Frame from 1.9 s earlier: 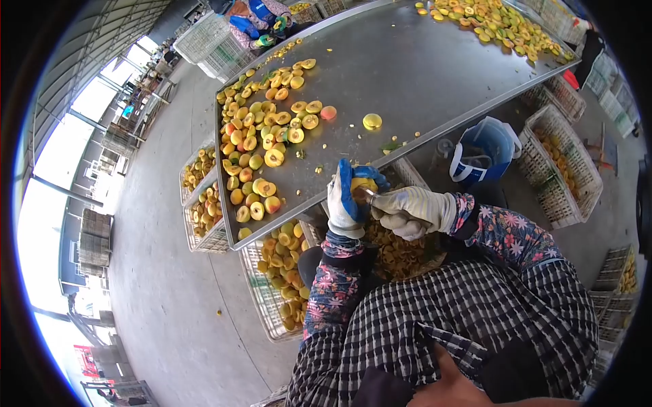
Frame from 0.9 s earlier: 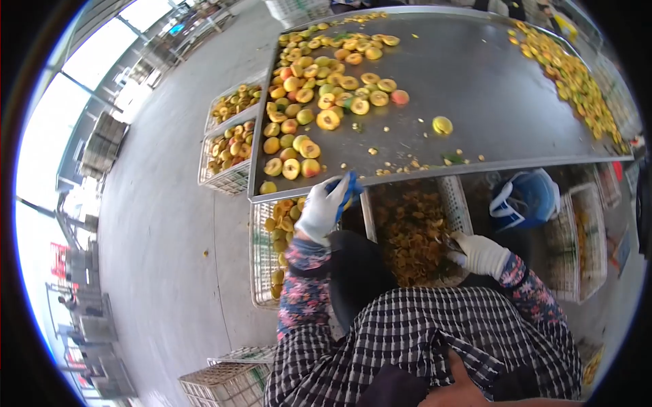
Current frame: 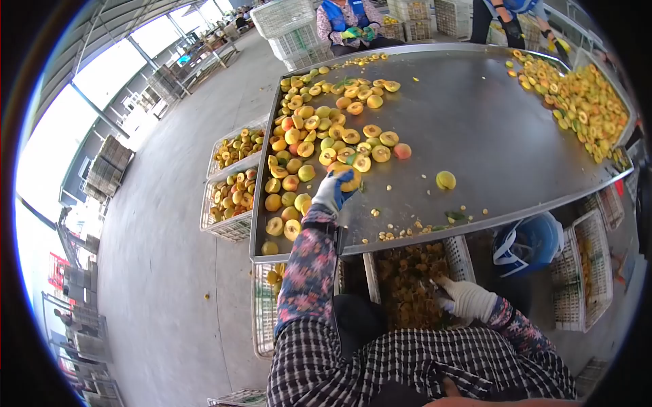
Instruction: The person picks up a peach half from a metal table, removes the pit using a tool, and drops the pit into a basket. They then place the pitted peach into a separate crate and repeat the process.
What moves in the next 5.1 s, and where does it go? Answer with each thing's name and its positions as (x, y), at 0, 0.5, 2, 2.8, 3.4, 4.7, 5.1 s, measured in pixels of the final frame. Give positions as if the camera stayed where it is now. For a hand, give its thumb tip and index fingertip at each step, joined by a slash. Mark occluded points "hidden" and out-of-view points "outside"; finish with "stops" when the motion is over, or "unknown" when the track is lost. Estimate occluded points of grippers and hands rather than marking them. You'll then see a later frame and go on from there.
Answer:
metal pitting tool: (436, 288) (425, 277) (448, 296) (452, 300) (447, 298) (412, 274) (431, 299)
yellow peach half: (347, 179) (409, 264) (446, 296) (447, 285) (423, 268) hidden hidden
yellow peach half: (307, 208) (307, 208) (307, 208) (307, 208) (307, 208) (379, 255) (412, 280)
left hand: (348, 172)/(349, 167) (365, 234)/(410, 229) (433, 268)/(449, 266) (434, 251)/(448, 261) (413, 234)/(428, 242) (340, 248)/(375, 230) (388, 275)/(419, 263)
right hand: (437, 302)/(442, 287) (429, 297)/(438, 274) (447, 313)/(448, 301) (457, 306)/(449, 323) (451, 311)/(450, 321) (417, 301)/(424, 276) (429, 316)/(437, 299)

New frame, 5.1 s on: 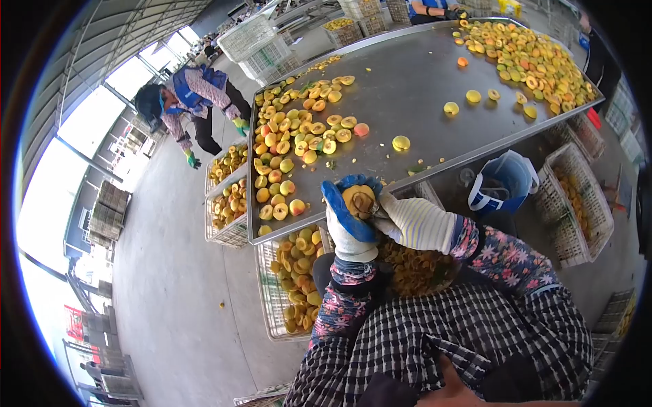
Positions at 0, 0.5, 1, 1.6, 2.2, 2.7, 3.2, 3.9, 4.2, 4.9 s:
metal pitting tool: (375, 211) (382, 218) (378, 212) (413, 241) (395, 223) (369, 202) (384, 211) (378, 211) (378, 212) (386, 208)
yellow peach half: (359, 200) (373, 206) (368, 201) hidden hidden hidden hidden hidden hidden hidden
red-blushed peach half: (296, 207) (296, 207) (296, 207) (296, 207) (294, 184) (355, 195) (375, 198) (371, 199) (376, 203) (381, 195)
left hand: (328, 189)/(355, 181) (349, 183)/(377, 189) (338, 179)/(365, 184) (282, 220)/(278, 217) (279, 181)/(292, 176) (323, 188)/(349, 176) (348, 181)/(374, 181) (355, 176)/(376, 183) (361, 177)/(383, 191) (357, 171)/(372, 179)
right hand: (377, 225)/(381, 211) (387, 233)/(386, 221) (389, 210)/(387, 234) (424, 248)/(417, 232) (401, 235)/(399, 216) (374, 220)/(379, 203) (394, 207)/(391, 208) (382, 228)/(380, 224) (380, 222)/(383, 235) (396, 205)/(393, 228)

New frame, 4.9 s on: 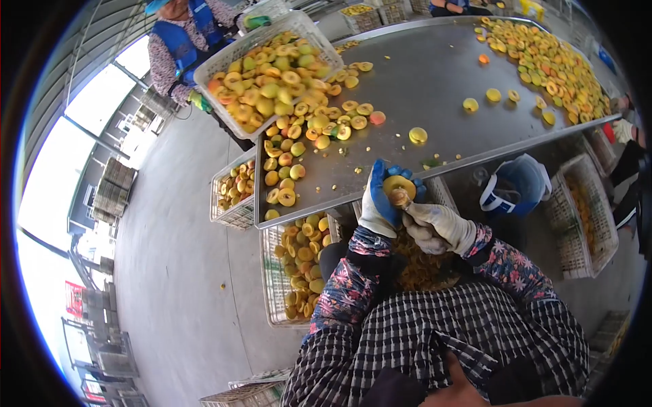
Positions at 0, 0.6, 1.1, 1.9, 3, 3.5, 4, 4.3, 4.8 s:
metal pitting tool: (404, 203) (421, 231) (417, 233) (397, 187) (421, 182) (410, 207) (408, 216) (409, 215) (408, 223)
yellow peach half: hidden hidden hidden (376, 184) (396, 197) (401, 198) (396, 206) stops
left hand: (375, 162)/(391, 172) (279, 233)/(279, 235) (371, 150)/(359, 149) (366, 173)/(370, 161) (376, 182)/(395, 175) (377, 181)/(396, 180) (390, 192)/(395, 185) (374, 181)/(389, 184) (386, 184)/(398, 184)
right hand: (414, 202)/(410, 225) (429, 240)/(422, 223) (423, 243)/(421, 224) (404, 208)/(407, 190) (421, 202)/(426, 185) (413, 223)/(419, 210) (413, 229)/(418, 215) (412, 228)/(407, 209) (404, 232)/(398, 228)

